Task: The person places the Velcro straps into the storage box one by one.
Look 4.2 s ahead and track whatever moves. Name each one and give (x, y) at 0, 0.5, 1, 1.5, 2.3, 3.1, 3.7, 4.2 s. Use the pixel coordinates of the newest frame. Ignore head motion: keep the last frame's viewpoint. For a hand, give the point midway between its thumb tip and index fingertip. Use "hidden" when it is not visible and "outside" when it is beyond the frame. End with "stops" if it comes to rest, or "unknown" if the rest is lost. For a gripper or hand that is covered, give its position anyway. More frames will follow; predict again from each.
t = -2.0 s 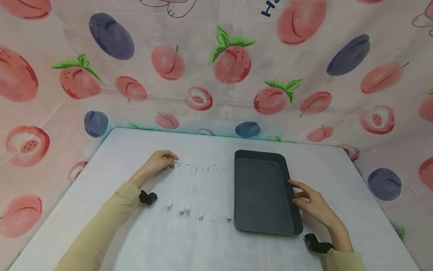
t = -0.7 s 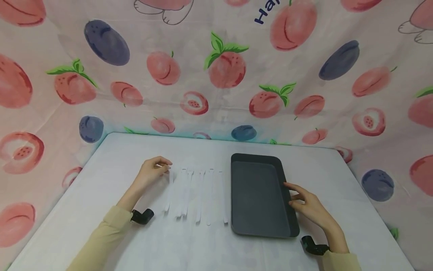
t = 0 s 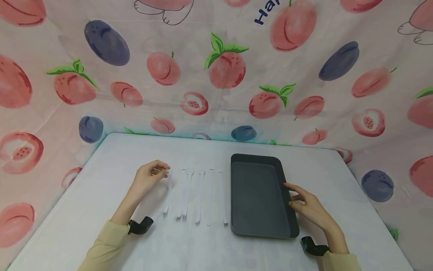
white Velcro strap: (170, 191) (169, 192) (168, 194) (168, 198) (165, 206) (189, 212) (209, 205) (227, 200)
left hand: (169, 169) (168, 170) (165, 170) (165, 171) (166, 170) (194, 177) (217, 169) (235, 164)

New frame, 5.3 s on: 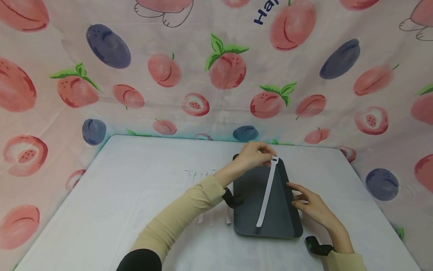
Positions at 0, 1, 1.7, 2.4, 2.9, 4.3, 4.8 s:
white Velcro strap: (267, 192) (279, 191) (280, 194) (281, 196) (282, 200) stops
left hand: (275, 156) (277, 158) (276, 165) (276, 170) (276, 171) (270, 167) (263, 170)

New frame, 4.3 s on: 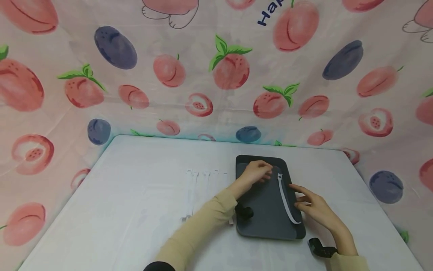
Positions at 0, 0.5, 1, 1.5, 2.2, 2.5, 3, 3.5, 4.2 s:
left hand: (273, 167) (266, 169) (254, 171) (239, 172) (211, 171) (200, 173) (188, 170) (185, 166) (186, 164)

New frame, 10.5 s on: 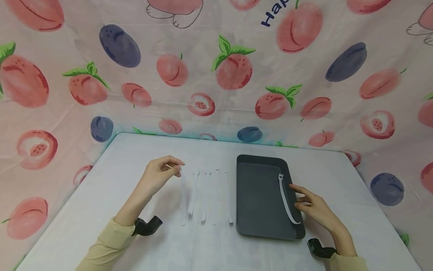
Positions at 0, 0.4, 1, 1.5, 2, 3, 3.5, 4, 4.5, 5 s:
white Velcro strap: (184, 196) (181, 201) (195, 195) (211, 189) (228, 187) (264, 188) (273, 190) (275, 190) (274, 192) (274, 195)
left hand: (184, 166) (187, 165) (202, 159) (218, 156) (235, 152) (272, 152) (280, 155) (279, 158) (275, 161) (273, 165)

